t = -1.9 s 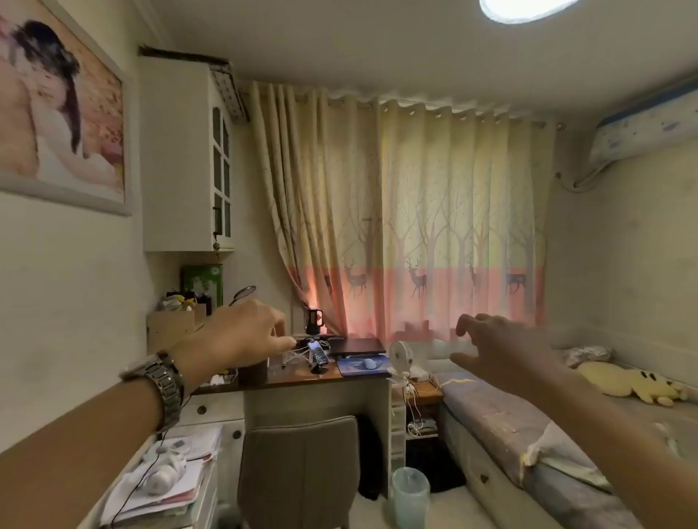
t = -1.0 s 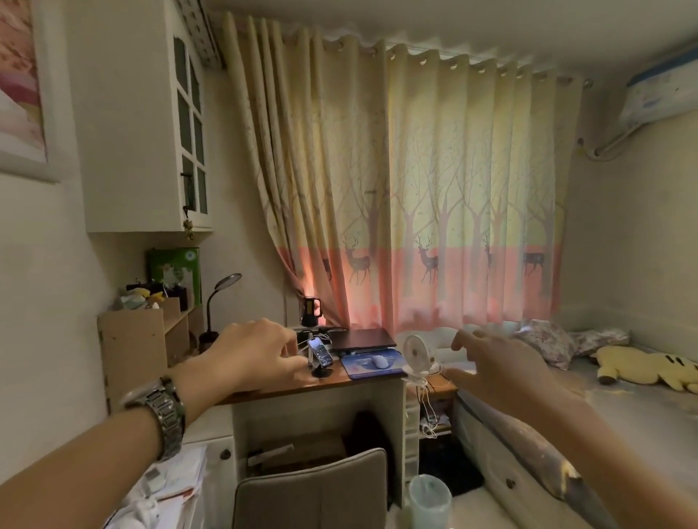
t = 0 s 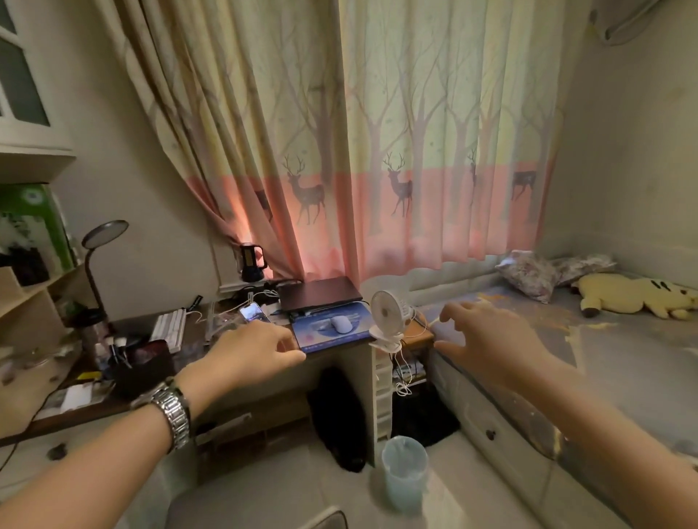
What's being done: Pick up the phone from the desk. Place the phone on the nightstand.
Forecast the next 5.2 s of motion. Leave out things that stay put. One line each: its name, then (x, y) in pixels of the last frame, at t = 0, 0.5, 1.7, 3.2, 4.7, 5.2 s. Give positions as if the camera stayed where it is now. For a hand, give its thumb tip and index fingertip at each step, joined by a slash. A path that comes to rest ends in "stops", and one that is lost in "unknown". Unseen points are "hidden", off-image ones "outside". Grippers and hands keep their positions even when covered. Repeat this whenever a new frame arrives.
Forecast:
black-screen smartphone: (254, 314) (254, 314) (259, 319) (312, 272) (457, 277) (437, 284)
left hand: (309, 349)/(298, 350) (320, 299)/(311, 302) (256, 321)/(249, 329) (296, 283)/(292, 287) (439, 273)/(434, 277) (421, 280)/(418, 285)
right hand: (431, 333)/(436, 309) (390, 290)/(393, 278) (270, 316)/(273, 300) (313, 281)/(320, 263) (457, 282)/(463, 273) (436, 288)/(440, 280)

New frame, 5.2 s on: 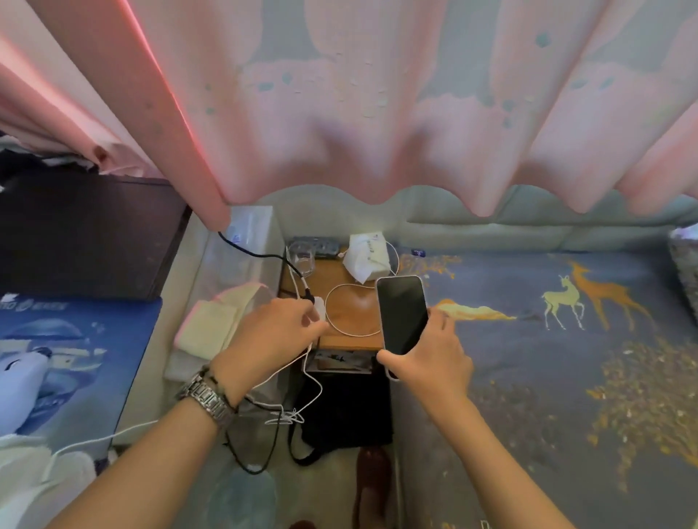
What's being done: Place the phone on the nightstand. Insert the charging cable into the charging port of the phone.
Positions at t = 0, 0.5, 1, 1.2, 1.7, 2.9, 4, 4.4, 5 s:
black-screen smartphone: (402, 319) (376, 309) (359, 312) stops
white charging cable: (349, 286) (349, 286) (349, 286) (349, 286) (349, 286) (368, 285) (350, 277) (340, 279) (339, 277)
left hand: (331, 317)/(321, 321) (331, 308)/(325, 312) (332, 315)/(328, 319) (332, 312)/(330, 317) (332, 308)/(329, 312) (350, 297)/(346, 300) (357, 307)/(353, 300) (340, 330)/(337, 321) (329, 337)/(326, 326)
right hand: (378, 349)/(423, 310) (361, 334)/(393, 304) (345, 331)/(373, 312) (344, 327)/(372, 310) (342, 324)/(372, 307) (395, 272)/(393, 270) (369, 311)/(372, 303) (343, 324)/(370, 307) (347, 323)/(374, 304)

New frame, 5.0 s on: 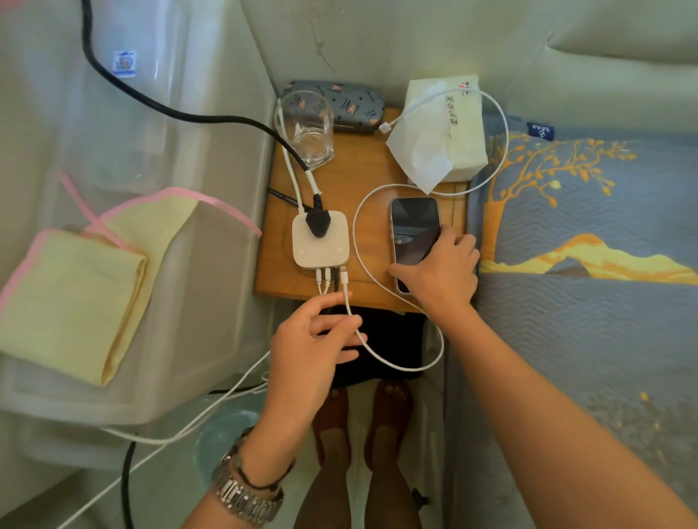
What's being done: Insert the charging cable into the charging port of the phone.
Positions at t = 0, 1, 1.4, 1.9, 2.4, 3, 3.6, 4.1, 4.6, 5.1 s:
white charging cable: (387, 185) (375, 174) (373, 179) (371, 179) (444, 180) (459, 213) (449, 208) (413, 220) stops
left hand: (358, 316)/(353, 292) (350, 268)/(345, 241) (358, 238)/(351, 217) (358, 226)/(349, 206) (416, 208)/(404, 185) (490, 252)/(477, 239) (347, 227)/(339, 216) (320, 256)/(295, 245) (332, 254)/(301, 242) (322, 246)/(303, 236)
right hand: (389, 266)/(441, 234) (450, 134)/(450, 117) (394, 108)/(391, 112) (381, 108)/(390, 106) (521, 78)/(526, 79) (586, 276)/(598, 268) (489, 275)/(497, 263) (370, 287)/(370, 280) (346, 288)/(346, 279) (339, 287)/(339, 286)

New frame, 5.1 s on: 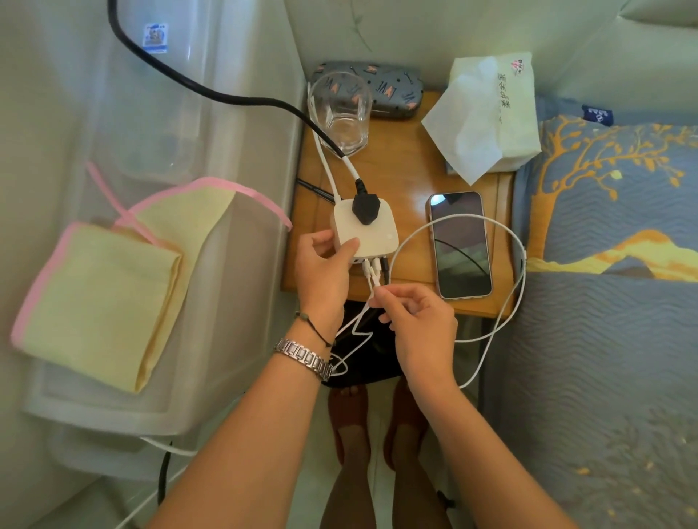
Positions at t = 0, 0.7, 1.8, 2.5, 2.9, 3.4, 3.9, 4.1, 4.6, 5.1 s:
white charging cable: (464, 215) (463, 210) (456, 211) (458, 211) (451, 346) (477, 339) (474, 341) (477, 341) (463, 351) (434, 358)
white square power strip: (365, 228) (366, 228) (363, 225) (353, 235) (361, 235) (374, 239) stops
left hand: (357, 241)/(336, 230) (354, 234)/(337, 227) (353, 239)/(338, 229) (336, 249)/(322, 237) (357, 239)/(336, 222) (423, 198)/(405, 177) (442, 196)/(428, 174) (448, 193)/(431, 170) (461, 219)/(454, 236) (446, 309)/(440, 254)
right hand: (378, 286)/(378, 286) (370, 266)/(363, 277) (364, 259)/(361, 266) (362, 303)/(364, 302) (459, 273)/(459, 266) (532, 263)/(525, 268) (527, 267)/(522, 261) (527, 270)/(521, 267) (535, 297)/(537, 295) (488, 317)/(487, 320)

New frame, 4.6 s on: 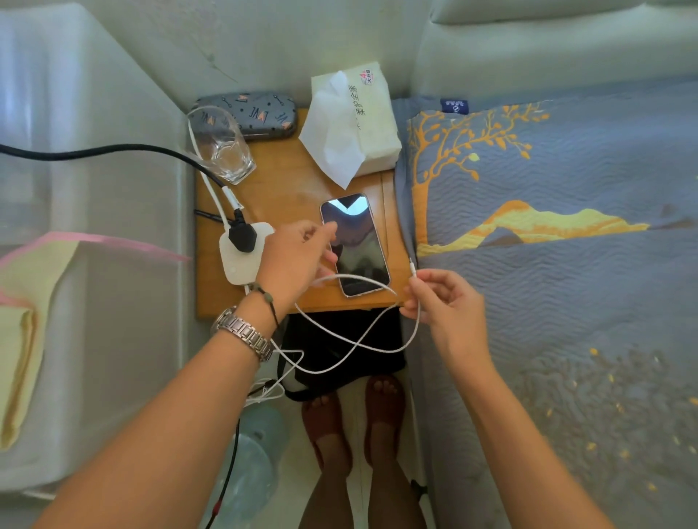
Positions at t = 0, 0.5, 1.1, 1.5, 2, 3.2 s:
white charging cable: (359, 342) (343, 355) (338, 353) (336, 353) (332, 349) (333, 348)
left hand: (334, 222)/(336, 239) (350, 306)/(336, 256) (355, 284)/(335, 232) (356, 285)/(337, 232) (357, 285)/(339, 231) (356, 287)/(345, 237)
right hand: (413, 280)/(413, 278) (385, 306)/(382, 309) (375, 305)/(375, 303) (377, 303)/(377, 299) (372, 301)/(372, 298) (371, 297)/(369, 297)

